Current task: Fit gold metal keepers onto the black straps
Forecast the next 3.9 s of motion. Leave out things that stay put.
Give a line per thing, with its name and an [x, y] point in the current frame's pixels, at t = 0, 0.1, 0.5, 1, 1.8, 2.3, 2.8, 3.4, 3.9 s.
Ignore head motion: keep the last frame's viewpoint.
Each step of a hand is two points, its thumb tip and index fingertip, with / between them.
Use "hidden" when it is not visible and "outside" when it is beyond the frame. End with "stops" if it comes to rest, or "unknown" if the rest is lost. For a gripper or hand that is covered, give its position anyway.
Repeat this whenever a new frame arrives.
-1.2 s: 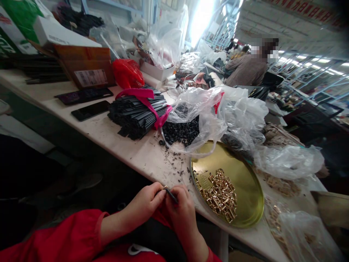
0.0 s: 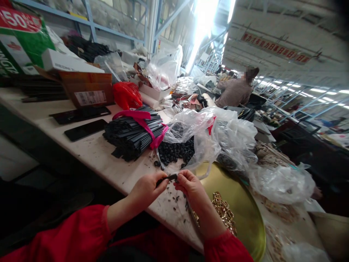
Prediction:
black strap: [162, 180] [164, 189] [172, 225] [171, 243] [168, 233] outside [159, 220] [155, 189] [155, 190]
gold metal buckle: hidden hidden hidden [168, 234] [184, 225] outside [175, 205] [175, 192] [177, 195]
small black loop: [174, 177] [173, 185] hidden hidden [172, 229] hidden hidden hidden hidden
left hand: [168, 181]/[168, 185] [169, 189]/[168, 195] [170, 222]/[166, 233] [168, 241]/[176, 224] [171, 239]/[173, 234] outside [167, 210]/[162, 222] [152, 168]/[153, 168] [132, 157]/[126, 155]
right hand: [176, 174]/[177, 177] [177, 183]/[178, 184] [181, 214]/[177, 212] [181, 230]/[178, 226] [177, 220]/[180, 224] [173, 259]/[168, 258] [171, 203]/[167, 197] [170, 188]/[168, 188] [183, 166]/[182, 160]

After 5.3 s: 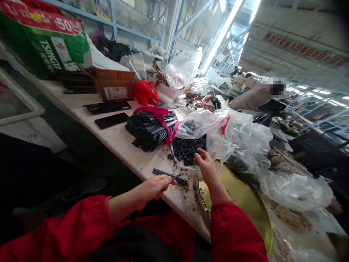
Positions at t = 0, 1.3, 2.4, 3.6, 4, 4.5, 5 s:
black strap: hidden [186, 217] [197, 193] [185, 203] [189, 208] [191, 237] outside
gold metal buckle: hidden hidden [202, 207] [190, 201] [182, 207] [180, 237] outside
small black loop: [196, 151] [188, 218] hidden hidden hidden hidden hidden
left hand: [174, 179]/[175, 186] [183, 221]/[176, 228] [196, 201]/[193, 200] [185, 207]/[182, 216] [186, 214]/[182, 218] [185, 247]/[179, 248] outside
right hand: [195, 154]/[193, 151] [190, 223]/[191, 217] [203, 205]/[200, 209] [192, 203]/[192, 201] [188, 210]/[189, 212] [195, 238]/[192, 242] outside

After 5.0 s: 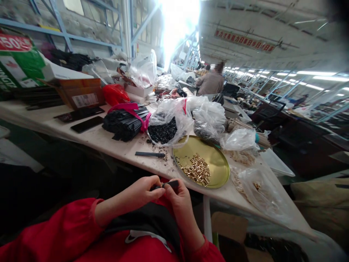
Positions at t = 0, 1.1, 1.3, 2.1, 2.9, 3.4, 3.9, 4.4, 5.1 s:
black strap: [170, 185] [160, 137] [161, 140] [164, 161] [159, 162] [157, 169] [159, 175] [159, 186] [156, 171]
gold metal buckle: [162, 186] hidden hidden hidden [156, 161] [161, 166] hidden hidden hidden
small black loop: hidden [166, 135] [166, 140] [167, 159] hidden hidden hidden hidden hidden
left hand: [166, 189]/[159, 194] [158, 138]/[157, 142] [160, 140]/[159, 144] [163, 162]/[160, 166] [155, 163]/[159, 157] [158, 167]/[156, 168] [159, 175]/[157, 175] [159, 185]/[159, 186] [155, 169]/[152, 176]
right hand: [165, 185]/[168, 186] [165, 136]/[167, 136] [166, 140]/[167, 141] [169, 159]/[171, 158] [162, 159]/[160, 158] [160, 165]/[161, 169] [164, 171]/[165, 171] [161, 185]/[160, 188] [161, 170]/[159, 170]

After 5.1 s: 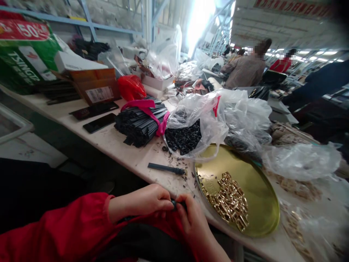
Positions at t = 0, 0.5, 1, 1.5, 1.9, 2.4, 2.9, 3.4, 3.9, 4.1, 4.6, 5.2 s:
black strap: [174, 205] [171, 171] [168, 167] [167, 167] [160, 162] [166, 166] [175, 172] stops
black strap: hidden hidden hidden hidden hidden [163, 164] [155, 174] [157, 180] [175, 167] [180, 181] [183, 204] [188, 178]
small black loop: hidden hidden hidden hidden hidden hidden hidden hidden [188, 164] [191, 183] [187, 203] hidden
left hand: [173, 206]/[168, 217] [168, 173]/[164, 180] [169, 170]/[165, 174] [165, 154]/[162, 154] [144, 131]/[143, 129] [158, 177]/[156, 176] [166, 163]/[168, 169] [166, 165]/[171, 167] [174, 172]/[173, 180] [179, 186]/[177, 195] [180, 205]/[177, 210] [184, 181]/[185, 184]
right hand: [181, 205]/[178, 204] [174, 169]/[171, 168] [171, 167]/[168, 165] [173, 160]/[171, 163] [169, 164]/[168, 162] [168, 165]/[162, 173] [177, 167]/[175, 171] [182, 151]/[183, 150] [189, 159]/[188, 164] [195, 184]/[193, 179] [187, 206]/[189, 202] [226, 179]/[223, 181]

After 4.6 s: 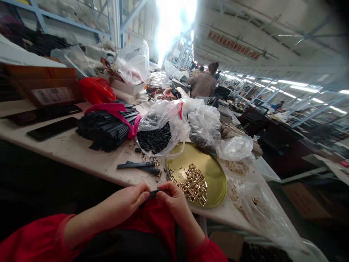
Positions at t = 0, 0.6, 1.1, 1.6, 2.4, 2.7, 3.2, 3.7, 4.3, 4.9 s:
black strap: [153, 194] [158, 174] [150, 173] [145, 179] [148, 179] [152, 179] [159, 179] [152, 192] [152, 186] [137, 166]
gold metal buckle: hidden hidden [152, 186] [150, 191] [155, 175] [154, 178] [151, 181] [144, 197] [141, 190] hidden
left hand: [150, 195]/[148, 202] [154, 176]/[156, 179] [153, 178]/[150, 182] [151, 188]/[146, 193] [149, 180]/[148, 189] unknown
right hand: [156, 195]/[158, 192] [191, 170]/[189, 172] [157, 190]/[152, 188] [157, 196]/[150, 195] [157, 175]/[158, 174] unknown

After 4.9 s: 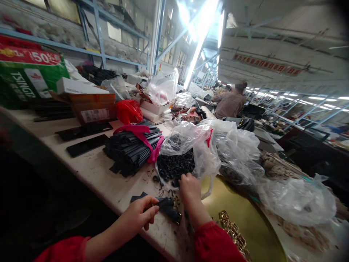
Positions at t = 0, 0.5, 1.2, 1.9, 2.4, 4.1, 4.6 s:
black strap: [154, 207] [167, 207] [174, 260] [164, 242] outside [161, 230] [165, 228]
gold metal buckle: hidden hidden [167, 261] [184, 240] [187, 259] [181, 228] [177, 229]
small black loop: hidden [177, 206] outside [169, 244] outside [166, 230] hidden
left hand: [160, 206]/[159, 209] [170, 211]/[167, 215] outside/[169, 248] [166, 256]/[172, 250] outside unknown
right hand: [181, 180]/[180, 182] [183, 205]/[179, 213] outside/[173, 259] [175, 234]/[181, 234] [174, 252]/[175, 255] [172, 220]/[169, 226] [165, 228]/[165, 225]

